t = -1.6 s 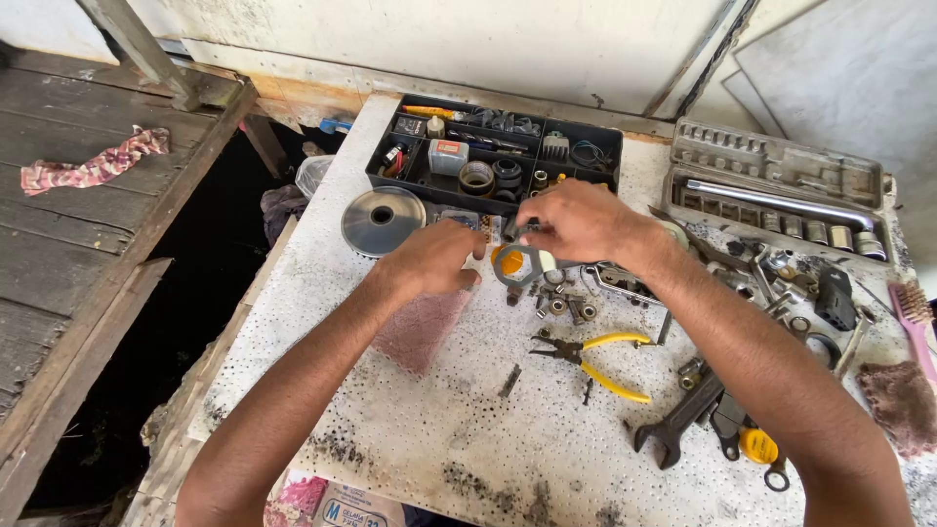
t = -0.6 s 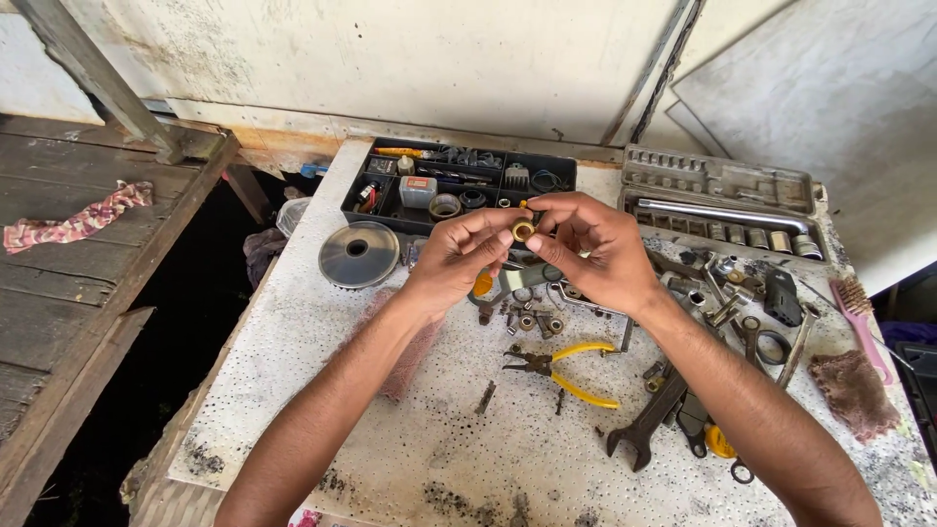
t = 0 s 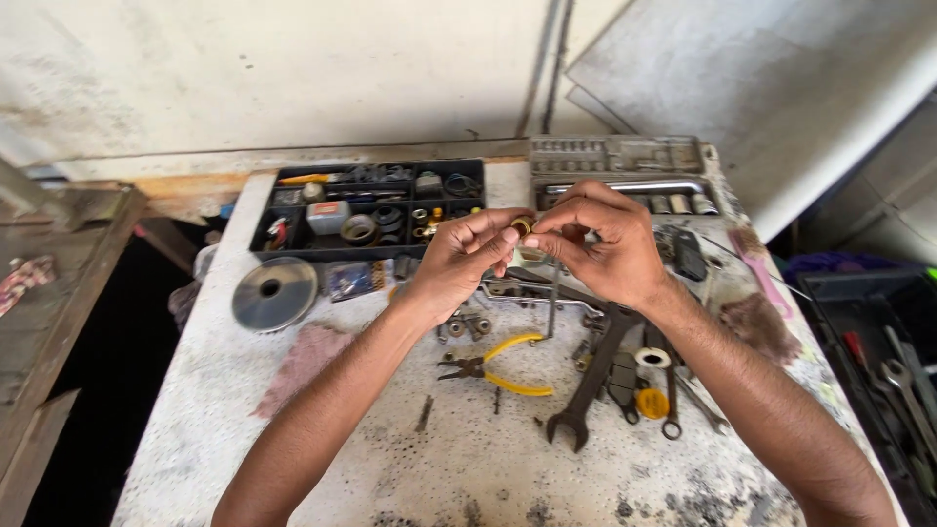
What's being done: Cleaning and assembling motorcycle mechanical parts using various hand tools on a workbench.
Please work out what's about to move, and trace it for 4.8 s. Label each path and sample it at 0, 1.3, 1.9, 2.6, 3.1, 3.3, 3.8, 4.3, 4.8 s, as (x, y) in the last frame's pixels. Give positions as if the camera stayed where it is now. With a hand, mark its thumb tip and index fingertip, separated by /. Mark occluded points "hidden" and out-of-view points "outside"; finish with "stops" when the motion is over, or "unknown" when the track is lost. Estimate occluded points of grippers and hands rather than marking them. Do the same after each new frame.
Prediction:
small brass ring: (521, 227) (700, 220) (596, 205) (460, 185) (507, 191) (525, 193) (566, 197) (713, 232) (722, 233)
dirty brownish-pink rag: (758, 326) (770, 257) (557, 170) (532, 171) (486, 174) (492, 183) (634, 191) (739, 325) (769, 324)
left hand: (514, 233)/(532, 217) (705, 220)/(715, 216) (532, 192)/(533, 163) (463, 191)/(465, 170) (456, 198)/(460, 184) (454, 200)/(465, 189) (568, 202)/(573, 186) (712, 239)/(718, 233) (709, 241)/(712, 237)
right hand: (531, 240)/(538, 227) (779, 252)/(778, 237) (536, 186)/(543, 163) (519, 167)/(511, 166) (463, 183)/(462, 168) (468, 191)/(467, 174) (625, 181)/(634, 159) (736, 309)/(744, 281) (730, 255)/(743, 209)

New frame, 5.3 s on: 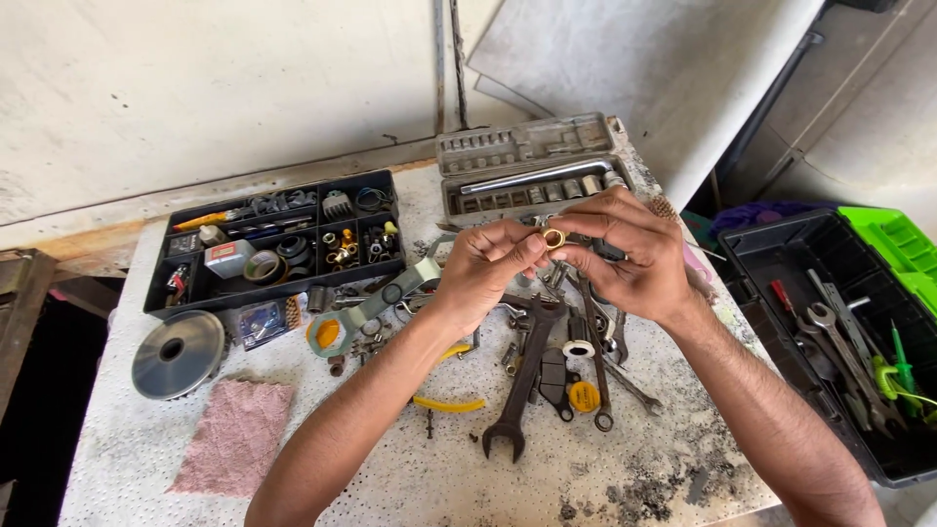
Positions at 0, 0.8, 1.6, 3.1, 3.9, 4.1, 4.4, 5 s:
small brass ring: (552, 237) (469, 256) (318, 289) (314, 246) hidden hidden hidden hidden
left hand: (538, 244)/(547, 250) (457, 269)/(456, 259) (311, 297)/(330, 275) (297, 282)/(295, 252) (300, 288)/(293, 256) (306, 294)/(299, 256) (356, 303)/(350, 267) (487, 313)/(490, 286)
right hand: (553, 254)/(555, 223) (474, 271)/(470, 244) (323, 307)/(306, 277) (318, 256)/(322, 242) (325, 264)/(324, 250) (354, 276)/(354, 259) (418, 289)/(419, 267) (544, 309)/(554, 292)

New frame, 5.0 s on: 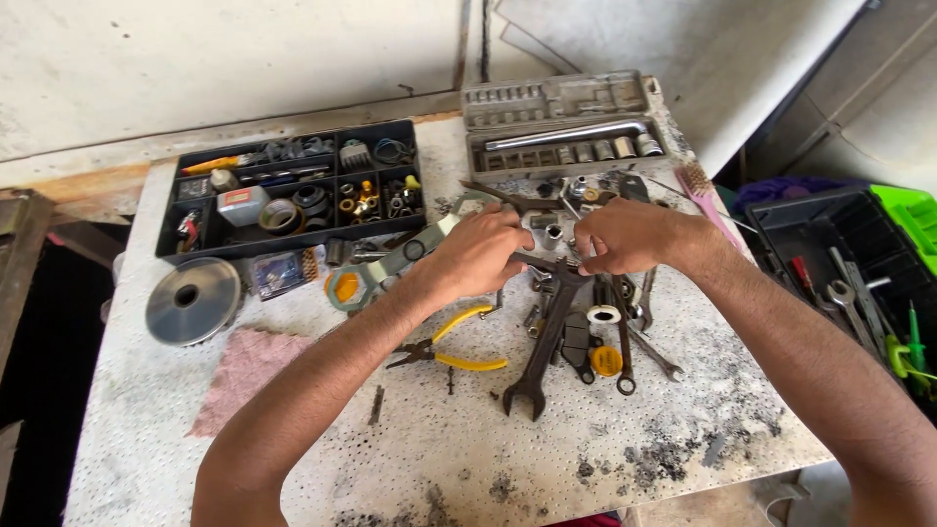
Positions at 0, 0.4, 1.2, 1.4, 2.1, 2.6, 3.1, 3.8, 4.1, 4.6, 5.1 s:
dirty brownish-pink rag: (702, 260) (702, 260) (702, 260) (702, 260) (702, 260) (702, 260) (702, 260) (666, 174) (563, 158) (449, 183) (455, 157)
black cylinder with white flange: (603, 306) (603, 306) (584, 249) (562, 208) (496, 219) (567, 184) (673, 180) (631, 190) (548, 177) (444, 203) (439, 187)
left hand: (522, 275)/(526, 249) (582, 302)/(586, 271) (563, 246)/(577, 235) (546, 209)/(549, 193) (500, 217)/(493, 193) (546, 182)/(561, 165) (665, 187)/(666, 170) (630, 206)/(628, 178) (556, 202)/(547, 155) (451, 238)/(427, 173) (449, 209)/(415, 152)
right hand: (582, 274)/(592, 257) (627, 284)/(632, 265) (636, 249)/(633, 222) (610, 229)/(591, 176) (509, 248)/(499, 214) (584, 198)/(578, 166) (695, 227)/(702, 210) (666, 173)/(663, 158) (574, 134)/(537, 143) (457, 167)/(452, 177) (453, 161)/(450, 157)

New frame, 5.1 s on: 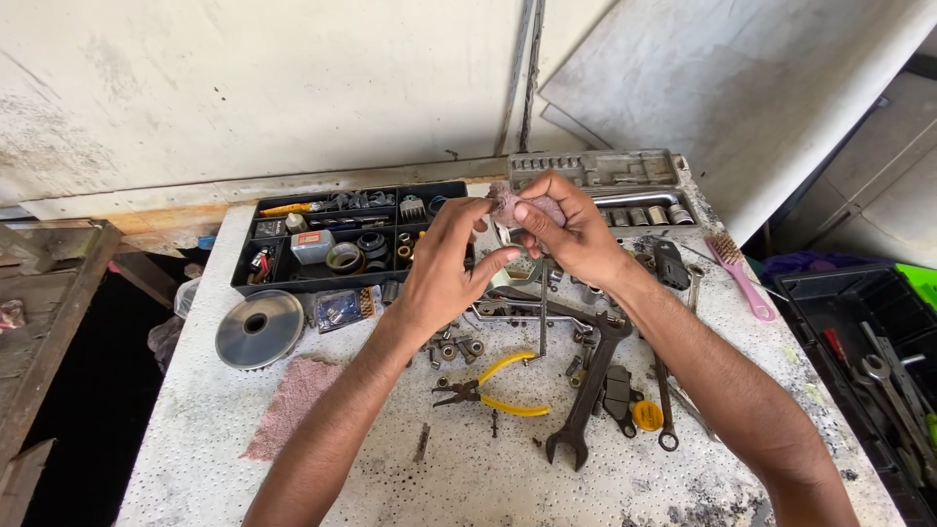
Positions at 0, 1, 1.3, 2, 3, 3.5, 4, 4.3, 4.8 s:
dirty brownish-pink rag: (524, 209) (530, 215) (524, 215) (600, 205) (579, 228) (556, 252) (598, 224) (564, 214) (560, 244)
black cylinder with white flange: (508, 234) (514, 237) (504, 230) (518, 213) (525, 221) (516, 234) (482, 217) (509, 230) (506, 234)
left hand: (516, 254)/(491, 203) (507, 240)/(505, 238) (508, 242)/(495, 223) (514, 221)/(527, 216) (515, 213)/(516, 215) (521, 243)/(503, 219) (492, 231)/(482, 203) (521, 240)/(508, 221) (479, 217)/(496, 240)
right hand: (522, 213)/(518, 209) (517, 226)/(516, 220) (510, 218)/(513, 215) (592, 193)/(587, 194) (569, 228)/(562, 209) (546, 247)/(530, 236) (590, 215)/(576, 203) (540, 223)/(537, 223) (540, 250)/(548, 243)

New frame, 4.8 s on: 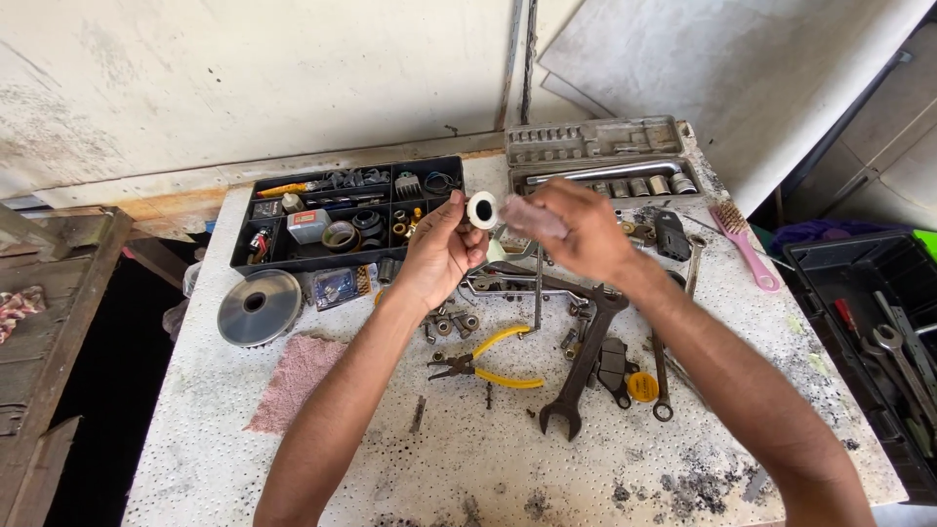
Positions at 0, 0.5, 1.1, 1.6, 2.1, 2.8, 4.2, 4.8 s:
dirty brownish-pink rag: (533, 218) (662, 202) (740, 319) (748, 313) stops
black cylinder with white flange: (482, 211) (580, 198) (694, 208) (619, 195) (473, 209) (380, 240) (504, 212) (658, 193)
left hand: (452, 194)/(472, 217) (554, 183)/(566, 192) (678, 191)/(683, 214) (596, 176)/(611, 187) (442, 194)/(464, 195) (353, 225)/(374, 200) (513, 227)/(515, 196) (668, 206)/(668, 181)
right hand: (519, 225)/(527, 218) (657, 200)/(667, 199) (718, 300)/(722, 289) (644, 216)/(624, 218) (496, 229)/(487, 230) (399, 251)/(391, 236) (550, 220)/(549, 197) (729, 235)/(746, 211)

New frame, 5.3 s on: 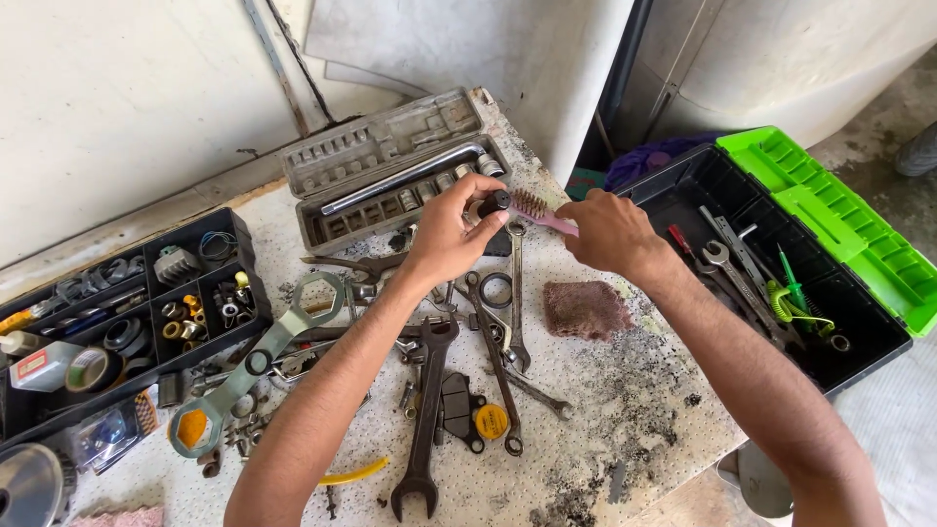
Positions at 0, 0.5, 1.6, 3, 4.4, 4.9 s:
black cylinder with white flange: (493, 202) (495, 204) (493, 215) (222, 302) (108, 358) (80, 364)
pink wire brush: (545, 217) (544, 232) (525, 236) stops
thin metal rod: hidden hidden (547, 243) (284, 257) (180, 318) (135, 349)
left hand: (506, 217)/(502, 189) (508, 220)/(503, 191) (508, 227)/(500, 200) (248, 316)/(233, 283) (130, 366)/(100, 339) (94, 373)/(62, 359)
right hand: (566, 243)/(559, 217) (562, 238)/(562, 235) (560, 255)/(565, 252) (331, 231)/(329, 221) (217, 305)/(226, 294) (176, 348)/(168, 342)

